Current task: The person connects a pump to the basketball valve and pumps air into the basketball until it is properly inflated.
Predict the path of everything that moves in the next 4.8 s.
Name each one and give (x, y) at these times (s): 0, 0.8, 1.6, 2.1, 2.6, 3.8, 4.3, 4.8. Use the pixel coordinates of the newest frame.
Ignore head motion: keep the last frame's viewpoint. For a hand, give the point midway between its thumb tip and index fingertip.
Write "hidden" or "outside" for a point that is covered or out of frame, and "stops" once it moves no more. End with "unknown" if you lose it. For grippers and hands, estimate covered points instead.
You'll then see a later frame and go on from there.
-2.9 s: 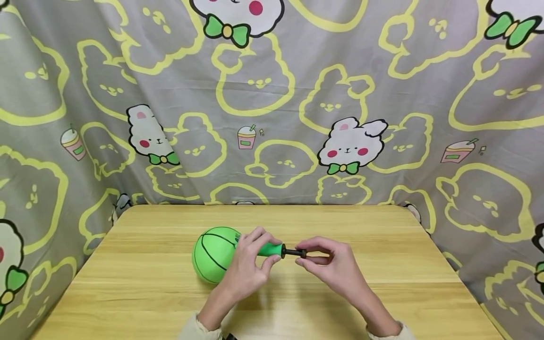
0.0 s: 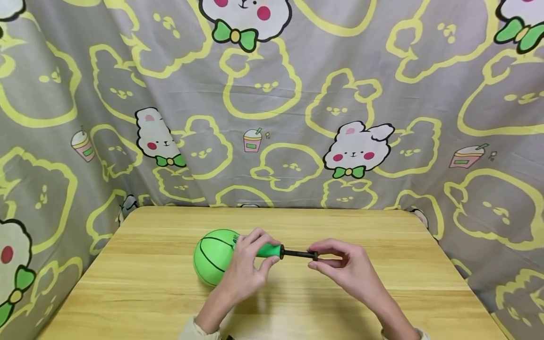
green and black hand pump: (280, 251) (276, 249) (285, 257) (288, 259) (281, 249) (280, 250) (284, 255) (288, 256)
left hand: (280, 255) (277, 254) (287, 262) (290, 264) (282, 254) (281, 254) (287, 260) (290, 260)
right hand: (311, 260) (329, 256) (301, 261) (299, 265) (321, 258) (319, 255) (300, 259) (299, 262)

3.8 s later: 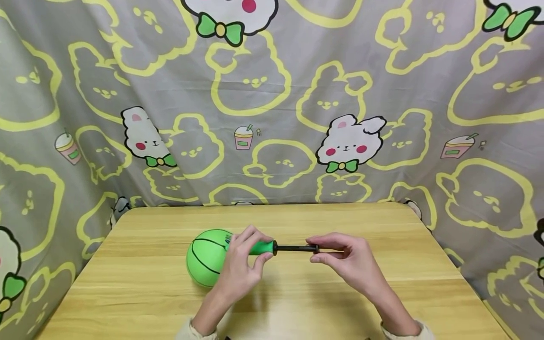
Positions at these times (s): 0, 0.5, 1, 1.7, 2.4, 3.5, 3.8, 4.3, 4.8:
green and black hand pump: (273, 247) (277, 252) (281, 254) (269, 244) (271, 246) (282, 255) (283, 254) (274, 248) (266, 242)
left hand: (274, 252) (280, 258) (283, 258) (270, 248) (271, 250) (285, 260) (284, 259) (275, 253) (266, 247)
right hand: (312, 252) (293, 257) (292, 260) (315, 253) (323, 250) (293, 258) (295, 258) (307, 256) (320, 250)

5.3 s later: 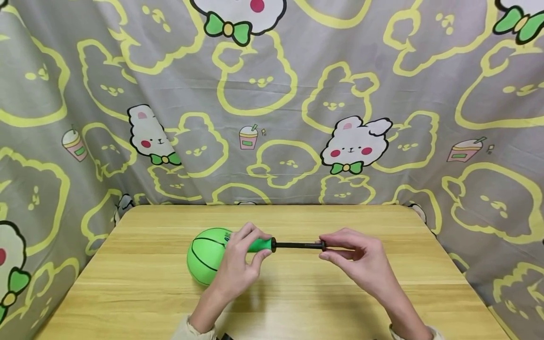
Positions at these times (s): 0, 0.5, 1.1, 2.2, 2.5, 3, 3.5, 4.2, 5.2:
green and black hand pump: (272, 245) (279, 251) (285, 254) (274, 246) (274, 246) (277, 250) (285, 256) (283, 250) (277, 247)
left hand: (273, 249) (281, 256) (287, 260) (274, 250) (275, 251) (279, 254) (288, 261) (285, 255) (277, 249)
right hand: (323, 251) (304, 255) (295, 262) (327, 256) (326, 252) (309, 253) (295, 260) (311, 258) (332, 252)

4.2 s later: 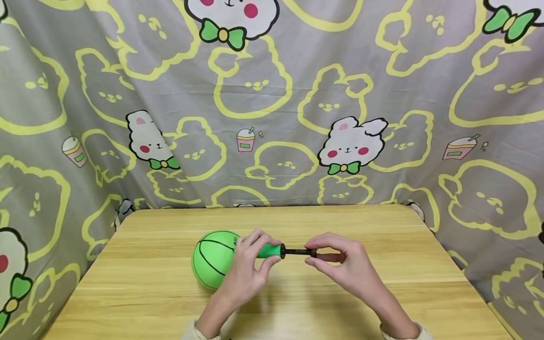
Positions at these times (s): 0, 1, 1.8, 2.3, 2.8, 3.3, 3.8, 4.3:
right hand: (308, 257) (328, 251) (314, 252) (297, 257) (294, 258) (297, 260) (317, 257) (335, 254)

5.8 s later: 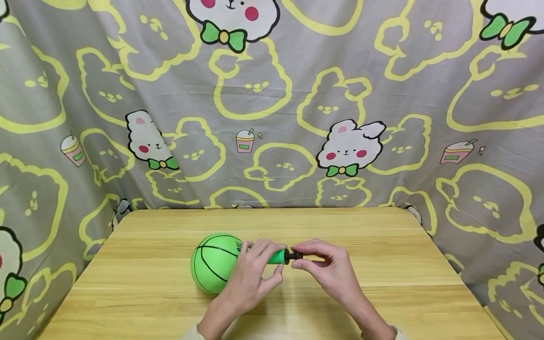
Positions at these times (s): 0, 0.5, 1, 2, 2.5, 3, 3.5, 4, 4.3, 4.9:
green and black hand pump: (284, 256) (282, 255) (274, 249) (274, 247) (277, 251) (280, 256) (280, 256) (274, 251) stops
left hand: (284, 260) (282, 260) (273, 253) (273, 251) (278, 254) (282, 260) (278, 261) (273, 255) stops
right hand: (295, 257) (299, 260) (322, 254) (325, 250) (314, 254) (294, 257) (294, 261) (317, 256) (330, 254) (324, 253)

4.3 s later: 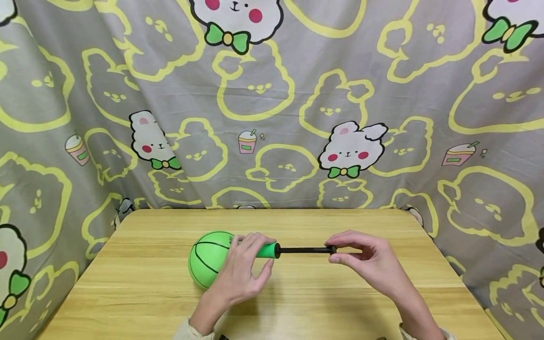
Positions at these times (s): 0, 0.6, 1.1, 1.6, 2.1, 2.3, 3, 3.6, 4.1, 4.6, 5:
green and black hand pump: (275, 250) (273, 250) (276, 253) (281, 257) (281, 260) (278, 256) (271, 249) (272, 252) (277, 256) (282, 259) (278, 255)
left hand: (276, 255) (276, 254) (279, 257) (284, 261) (283, 264) (280, 261) (273, 253) (274, 256) (280, 261) (283, 264) (280, 260)
right hand: (331, 255) (326, 254) (307, 256) (292, 262) (293, 266) (300, 266) (328, 258) (320, 255) (296, 260) (292, 262) (301, 262)

